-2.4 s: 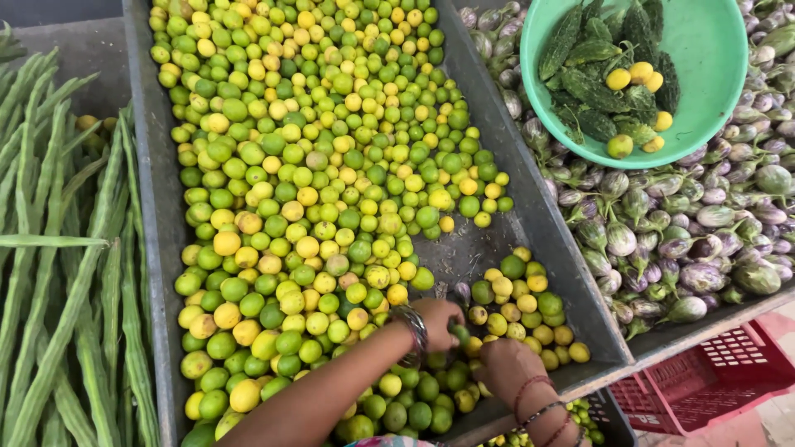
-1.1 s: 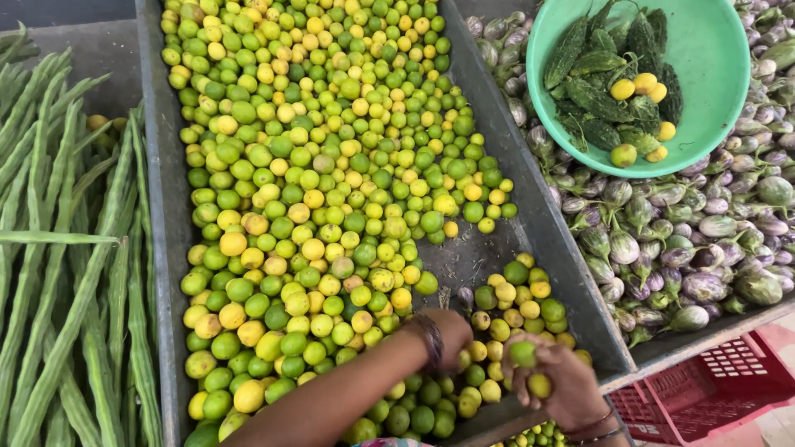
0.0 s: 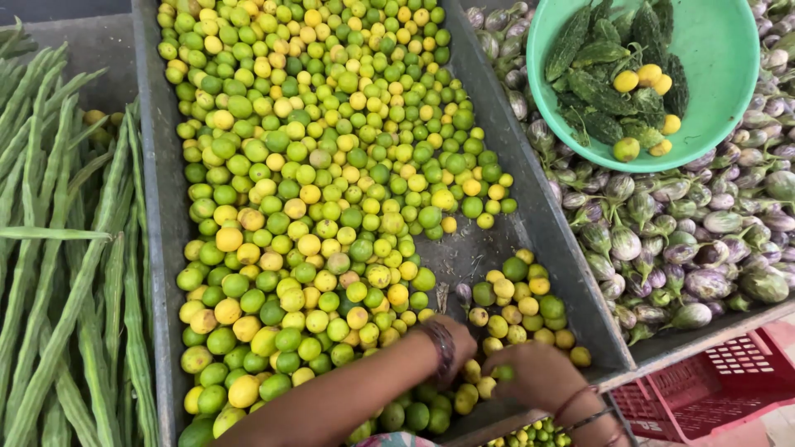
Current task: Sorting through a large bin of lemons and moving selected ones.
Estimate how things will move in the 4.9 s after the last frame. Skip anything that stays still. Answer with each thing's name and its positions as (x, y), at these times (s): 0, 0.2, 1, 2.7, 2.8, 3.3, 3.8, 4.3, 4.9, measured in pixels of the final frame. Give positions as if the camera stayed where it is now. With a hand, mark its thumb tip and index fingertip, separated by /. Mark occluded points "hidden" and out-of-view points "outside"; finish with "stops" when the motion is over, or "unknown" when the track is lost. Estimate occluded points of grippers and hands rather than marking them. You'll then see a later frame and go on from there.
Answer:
handful of green and yellow lemons: (502, 324) hidden hidden (627, 446) hidden hidden hidden hidden hidden
left hand: (449, 374)/(456, 361) (461, 317)/(468, 303) (454, 256)/(473, 262) (488, 379)/(503, 359) (484, 371)/(502, 352) (494, 326)/(498, 325) (472, 398)/(469, 381) (427, 374)/(439, 347) (439, 330)/(441, 308)
right hand: (496, 375)/(487, 363) (482, 390)/(469, 382) (521, 298)/(495, 281) unknown

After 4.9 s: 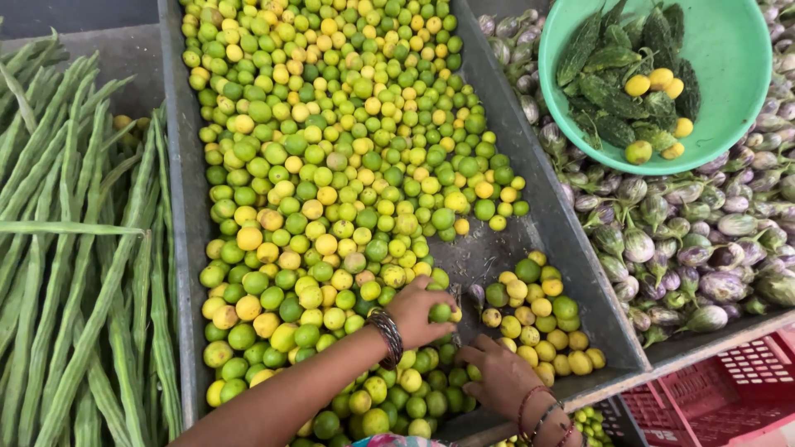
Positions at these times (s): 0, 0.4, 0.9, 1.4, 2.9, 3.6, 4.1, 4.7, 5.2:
small bunch of green lemons: (441, 312) (431, 299) (447, 318) (462, 336) hidden hidden hidden hidden hidden
handful of green lemons: hidden hidden (526, 360) hidden (551, 343) (475, 364) (498, 336) (578, 301) hidden
left hand: (450, 329)/(452, 307) (418, 259)/(458, 265) (445, 338)/(447, 330) (459, 348)/(454, 330) (462, 316)/(475, 296) (459, 299)/(472, 292) (467, 295)/(482, 278) (599, 260)/(594, 248) (675, 347)/(658, 309)
right hand: (470, 391)/(461, 364) (469, 389)/(449, 367) (501, 325)/(495, 308) (470, 343)/(473, 315) (546, 327)/(529, 306) (485, 372)/(482, 357) (492, 347)/(490, 338) (615, 273)/(593, 249) unknown

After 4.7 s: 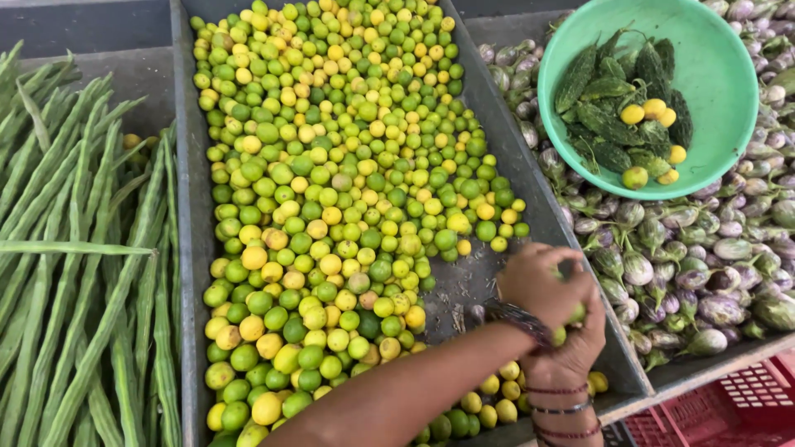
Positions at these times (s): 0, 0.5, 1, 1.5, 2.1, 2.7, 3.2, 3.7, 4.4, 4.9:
left hand: (583, 276)/(579, 265) (659, 361)/(642, 324) (455, 397)/(464, 383) (440, 311)/(438, 301) (352, 437)/(373, 426) (426, 292)/(442, 285) (443, 272)/(438, 273) (450, 319)/(451, 311) (463, 287)/(463, 275) (459, 267)/(461, 248)

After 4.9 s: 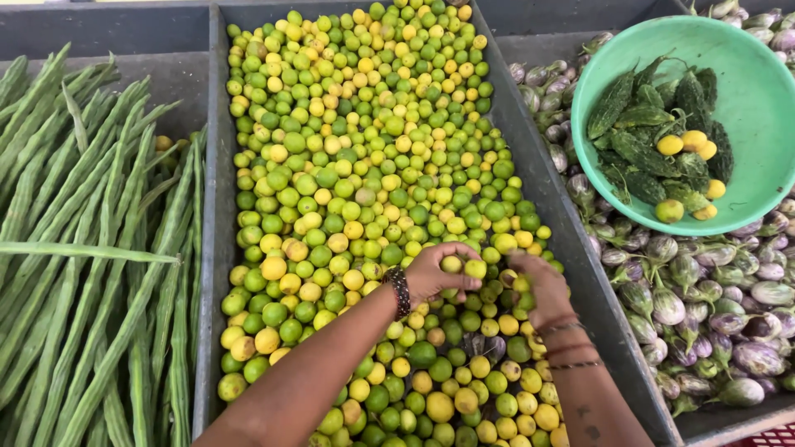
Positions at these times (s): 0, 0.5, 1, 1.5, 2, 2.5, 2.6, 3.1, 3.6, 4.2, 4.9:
small bunch of green lemons: (462, 266) (480, 265) (496, 264) hidden hidden hidden hidden hidden hidden hidden hidden
handful of yellow-green lemons: (520, 291) (491, 265) (564, 308) (534, 302) (622, 358) hidden hidden hidden hidden hidden hidden
left hand: (476, 286)/(479, 268) (480, 252)/(483, 239) (508, 245)/(519, 253) (519, 263)/(539, 258) (635, 358)/(625, 323) (480, 311)/(488, 273) (480, 311)/(484, 275) (471, 308)/(475, 304) (455, 237)/(455, 243) (477, 280)/(476, 273) (583, 378)/(572, 336)
right hand: (506, 258)/(503, 261) (476, 274)/(485, 255) (602, 295)/(576, 274) (575, 288)/(557, 257) (649, 376)/(618, 355) outside outside/(739, 446) (514, 321)/(517, 301) (484, 299)/(485, 282) (495, 283)/(501, 266) (588, 358)/(559, 316)

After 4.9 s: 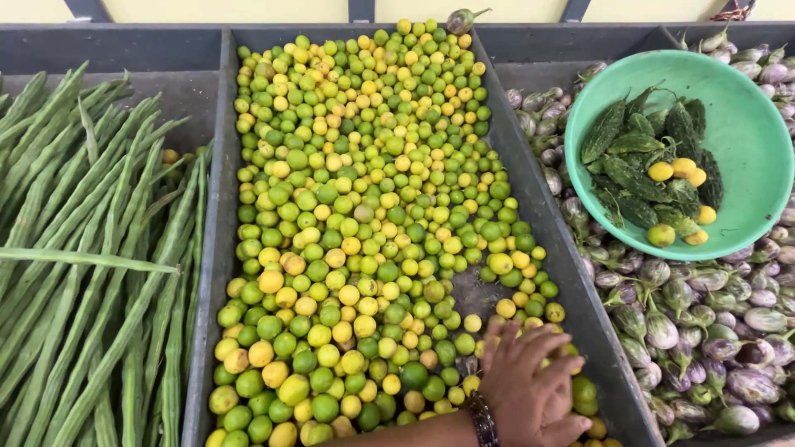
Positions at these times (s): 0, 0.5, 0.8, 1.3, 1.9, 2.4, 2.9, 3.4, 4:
handful of small green lemons: hidden hidden hidden hidden (477, 332) (500, 339) (515, 353) hidden hidden
left hand: (577, 407)/(566, 363) (437, 320)/(447, 290) (423, 315)/(426, 300) (466, 335)/(454, 331) (462, 324)/(453, 321) (450, 362)/(445, 347) (470, 355)/(462, 342) (447, 342)/(442, 334) (431, 345)/(428, 331)

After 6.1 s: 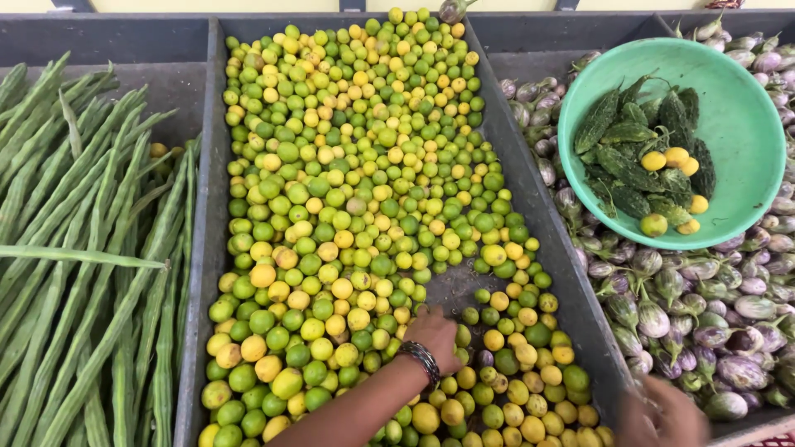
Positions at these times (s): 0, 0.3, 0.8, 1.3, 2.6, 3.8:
bunch of small green lemons: hidden (440, 305) (429, 288) (418, 272) (444, 323) hidden
handful of small green lemons: hidden hidden hidden (521, 355) (493, 364) hidden
left hand: (454, 364)/(445, 340) (441, 298)/(442, 294) (420, 288)/(412, 284) (445, 274)/(437, 272) (446, 289)/(469, 302) (451, 367)/(449, 355)
right hand: (627, 388)/(634, 375) (482, 322)/(477, 291) (474, 318)/(458, 306) (482, 335)/(482, 324) (514, 335)/(494, 327) unknown

